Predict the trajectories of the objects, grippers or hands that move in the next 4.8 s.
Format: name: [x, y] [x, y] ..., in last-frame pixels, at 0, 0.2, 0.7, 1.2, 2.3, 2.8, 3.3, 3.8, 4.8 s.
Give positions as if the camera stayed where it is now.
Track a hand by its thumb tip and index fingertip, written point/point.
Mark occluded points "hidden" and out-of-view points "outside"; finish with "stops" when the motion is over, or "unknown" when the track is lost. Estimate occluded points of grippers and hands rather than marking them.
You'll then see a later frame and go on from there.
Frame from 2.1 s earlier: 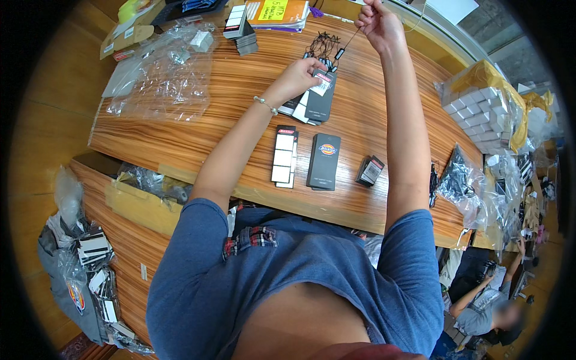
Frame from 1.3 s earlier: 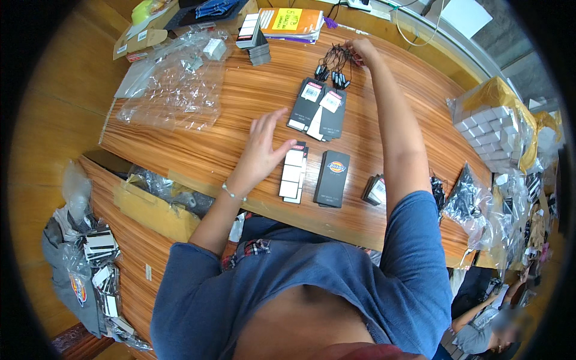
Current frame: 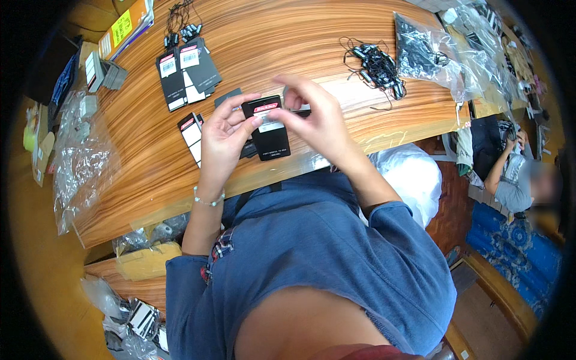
black Dickies logo tag: [267, 130] [244, 109] [288, 63] [241, 32] [200, 18] [160, 14] [165, 17] outside [182, 1]
small barcode tag: [267, 116] [235, 94] [280, 57] [216, 23] [190, 5] [146, 10] [151, 10] [150, 2] [166, 6]
black cord with plastic seal: hidden hidden [410, 63] outside outside outside [200, 16] [197, 21] [200, 3]
left hand: [258, 116]/[254, 93] [230, 98]/[224, 77] [270, 52]/[279, 40] [226, 21]/[234, 11] [191, 8]/[189, 0] [154, 7]/[145, 1] [163, 5]/outside [162, 6]/outside [170, 7]/outside
right hand: [283, 103]/[285, 80] [360, 78]/[363, 73] [408, 51]/[405, 49] outside unknown

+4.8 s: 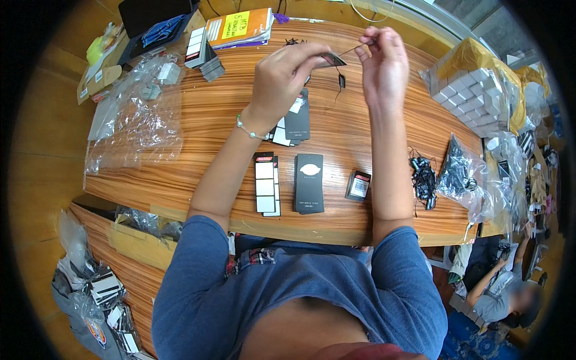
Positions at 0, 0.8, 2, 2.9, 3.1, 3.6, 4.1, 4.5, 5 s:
black Dickies logo tag: [329, 59] [335, 80] [310, 99] [302, 92] [270, 93] [266, 111] stops
small barcode tag: [326, 60] [335, 73] [309, 92] [308, 73] [274, 79] [268, 98] stops
black cord with plastic seal: [341, 72] [325, 47] [309, 68] [335, 38] [303, 39] [279, 65] [280, 68] hidden hidden
left hand: [319, 58]/[323, 51] [314, 48]/[314, 47] [309, 63]/[303, 73] [311, 67]/[316, 51] [278, 74]/[281, 61] [271, 91]/[268, 80] [238, 69]/[234, 68] [314, 170]/[309, 141] [306, 171]/[304, 148]
right hand: [385, 33]/[377, 31] [349, 44]/[343, 32] [318, 66]/[320, 54] [350, 28]/[338, 29] [328, 10]/[316, 14] [295, 14]/[288, 18] [307, 28]/[302, 29] [365, 155]/[365, 139] [365, 186]/[367, 171]

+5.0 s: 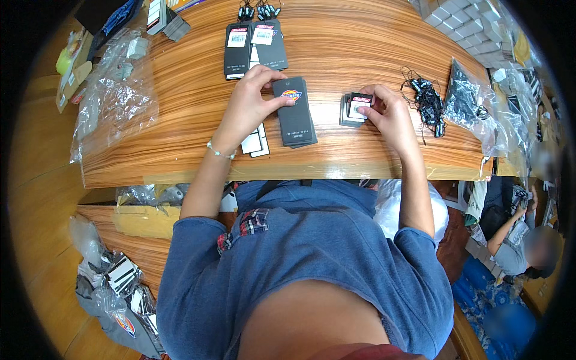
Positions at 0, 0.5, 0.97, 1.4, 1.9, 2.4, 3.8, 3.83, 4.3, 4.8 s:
black Dickies logo tag: [293, 111] [299, 106] [326, 89] outside [328, 2] [355, 14] [318, 7] [317, 5] outside outside
small barcode tag: [360, 107] [357, 109] [324, 85] outside outside [356, 12] [322, 2] [322, 0] outside outside
black cord with plastic seal: hidden hidden hidden [440, 127] [443, 127] [486, 110] outside outside [350, 0] [335, 5]
left hand: [291, 101]/[284, 78] [294, 87]/[293, 74] [316, 83]/[311, 62] outside outside outside outside outside outside outside
right hand: [361, 112]/[362, 95] [359, 109]/[360, 91] [437, 126]/[439, 120] [436, 132]/[443, 133] [440, 130]/[445, 127] [493, 108]/[488, 100] outside outside outside outside

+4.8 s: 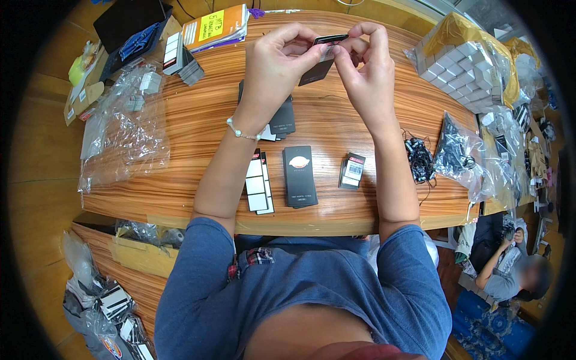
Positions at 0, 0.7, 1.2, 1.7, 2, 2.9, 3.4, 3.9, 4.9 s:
black Dickies logo tag: [320, 61] [327, 45] [331, 41] [324, 39] [335, 52] [357, 94] [340, 105] [360, 96] [329, 109]
black cord with plastic seal: [346, 80] [328, 84] [325, 79] [331, 66] [337, 66] [370, 72] [353, 89] [371, 87] hidden
long tag with white sticker panels: [256, 182] [256, 182] [256, 182] [256, 182] [256, 182] [255, 180] [261, 141] [247, 176] [317, 63]
left hand: [325, 50]/[319, 42] [327, 55]/[321, 49] [317, 48]/[321, 39] [322, 49]/[327, 43] [325, 51]/[329, 42] [254, 174]/[245, 146] [256, 117]/[251, 104] [243, 154]/[238, 143] [316, 68]/[313, 58]
right hand: [339, 48]/[352, 34] [335, 48]/[346, 38] [336, 48]/[337, 29] [344, 41]/[335, 39] [403, 32]/[395, 29] [397, 27]/[397, 16] [354, 38]/[357, 24] [365, 37]/[367, 23] [332, 61]/[335, 44]

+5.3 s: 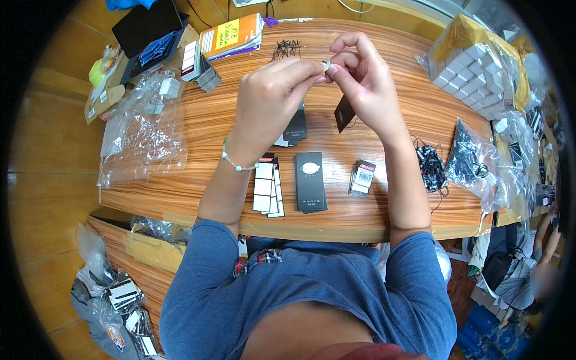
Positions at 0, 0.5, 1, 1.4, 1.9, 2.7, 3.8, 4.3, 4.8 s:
black Dickies logo tag: [345, 112] [341, 107] [341, 106] [324, 91] [300, 76] [306, 68] [329, 93] [323, 96] [317, 99]
black cord with plastic seal: hidden [334, 85] [351, 60] [349, 48] [358, 50] [318, 55] [324, 64] stops
long tag with white sticker panels: [325, 67] [332, 77] [330, 85] [327, 92] [324, 101] [325, 82] [335, 96] [318, 107] [311, 109]
left hand: [322, 79]/[320, 71] [318, 75]/[324, 69] [322, 77]/[328, 72] [343, 93]/[334, 69] [319, 67]/[310, 59] [317, 66]/[307, 55] [313, 66]/[314, 58] [311, 64]/[314, 56] [306, 64]/[311, 56]
right hand: [331, 66]/[333, 53] [355, 44]/[345, 43] [397, 38]/[389, 35] [391, 39]/[382, 35] [412, 36]/[403, 32] [373, 39]/[362, 33] [337, 58]/[338, 48] [336, 59]/[338, 49] [336, 60]/[336, 54]

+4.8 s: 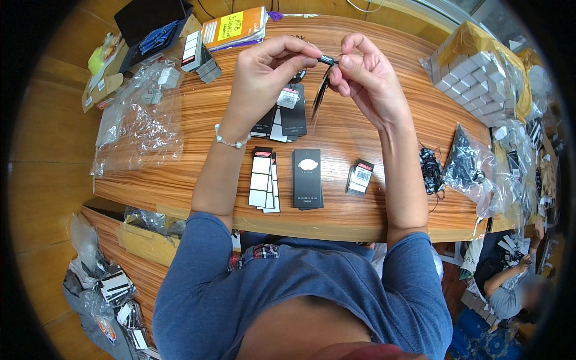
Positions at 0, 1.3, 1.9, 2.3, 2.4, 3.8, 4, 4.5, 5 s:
black Dickies logo tag: [320, 94] [323, 87] [312, 91] [308, 85] [306, 89] [253, 110] [249, 105] [277, 99] [274, 102]
small barcode tag: hidden hidden hidden [319, 72] [319, 77] [256, 89] [248, 87] [269, 87] [272, 90]
black cord with plastic seal: [327, 60] [362, 39] [351, 46] [353, 48] [356, 49] [273, 38] [270, 37] [274, 50] [276, 56]
long tag with white sticker panels: [318, 103] [321, 91] [303, 89] [295, 111] [292, 118] hidden [244, 133] hidden hidden
left hand: [311, 58]/[317, 51] [343, 83]/[339, 52] [331, 68]/[332, 50] [329, 69]/[338, 58] [328, 70]/[337, 57] [273, 96]/[265, 75] [271, 89]/[257, 68] [270, 87]/[265, 74] [283, 106]/[259, 72]
right hand: [343, 56]/[342, 51] [367, 38]/[350, 47] [367, 38]/[347, 39] [367, 39]/[353, 35] [375, 37]/[360, 34] outside outside outside [287, 9]/[279, 16]

